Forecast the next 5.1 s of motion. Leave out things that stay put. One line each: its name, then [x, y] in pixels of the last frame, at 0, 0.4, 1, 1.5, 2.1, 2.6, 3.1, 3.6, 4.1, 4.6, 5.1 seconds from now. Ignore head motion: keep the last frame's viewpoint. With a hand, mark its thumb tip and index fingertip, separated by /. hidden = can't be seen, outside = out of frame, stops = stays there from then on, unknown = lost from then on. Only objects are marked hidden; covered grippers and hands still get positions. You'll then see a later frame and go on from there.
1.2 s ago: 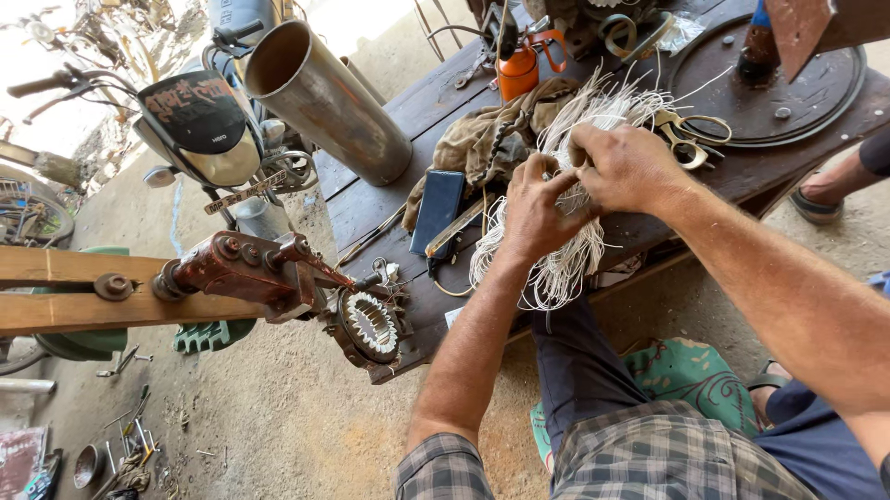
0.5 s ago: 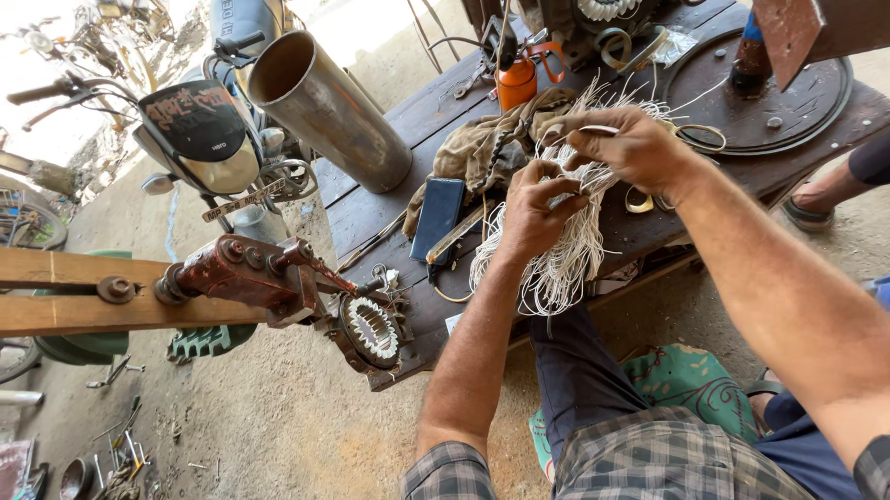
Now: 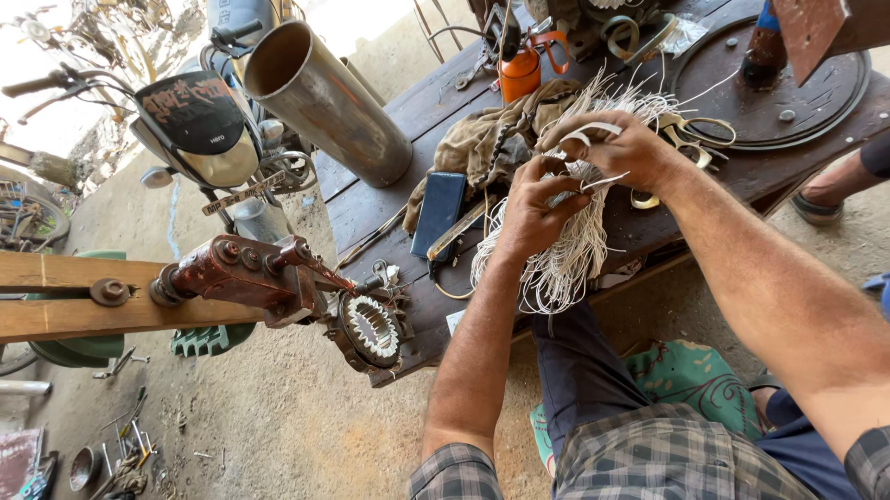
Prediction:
bundle of white string: [567, 194] [572, 187] [576, 177] [578, 178] [580, 192] [586, 205] [563, 176] [555, 184] [571, 187] [571, 192] [578, 183]
flat white tying strip: [584, 133] [582, 183] [622, 208] [599, 169] [591, 213] hidden hidden hidden hidden hidden hidden
left hand: [589, 204]/[585, 187] [577, 193]/[573, 180] [602, 212]/[615, 205] [572, 182]/[584, 172] [563, 166]/[571, 167] [641, 172]/[648, 172] [660, 205]/[659, 205] [688, 176]/[699, 172] [591, 248]/[519, 153] [594, 237]/[514, 175] [600, 238]/[559, 176]
right hand: [567, 142]/[553, 142] [622, 162]/[610, 170] [617, 150]/[600, 151] [619, 160]/[604, 156] [611, 229]/[597, 232] [589, 242]/[584, 241] [557, 204]/[551, 201] [595, 164]/[585, 167] [580, 204]/[604, 200] [591, 208]/[614, 208] [587, 198]/[611, 205]

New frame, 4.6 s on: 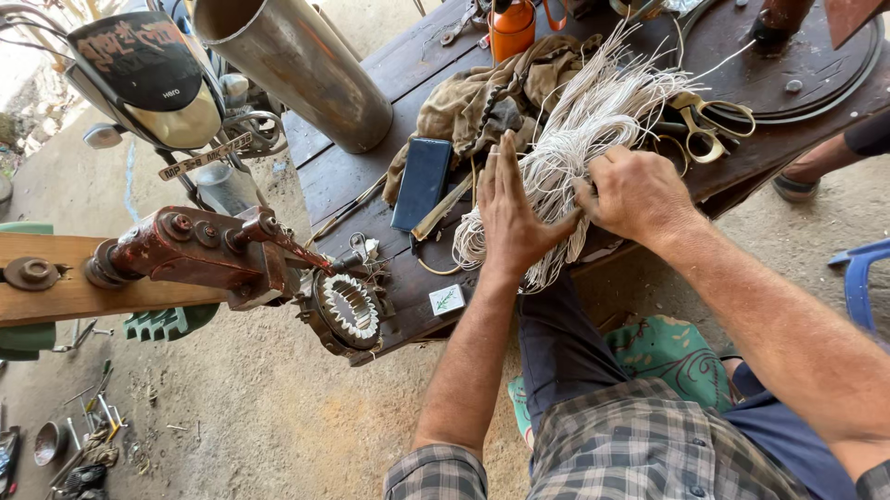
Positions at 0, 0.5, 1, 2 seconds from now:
left hand: [584, 212]/[504, 143] [591, 213]/[553, 146] [597, 263]/[539, 136] [594, 254]/[544, 140]
right hand: [583, 181]/[606, 181] [578, 170]/[602, 178] [601, 160]/[611, 184] [603, 168]/[607, 180]

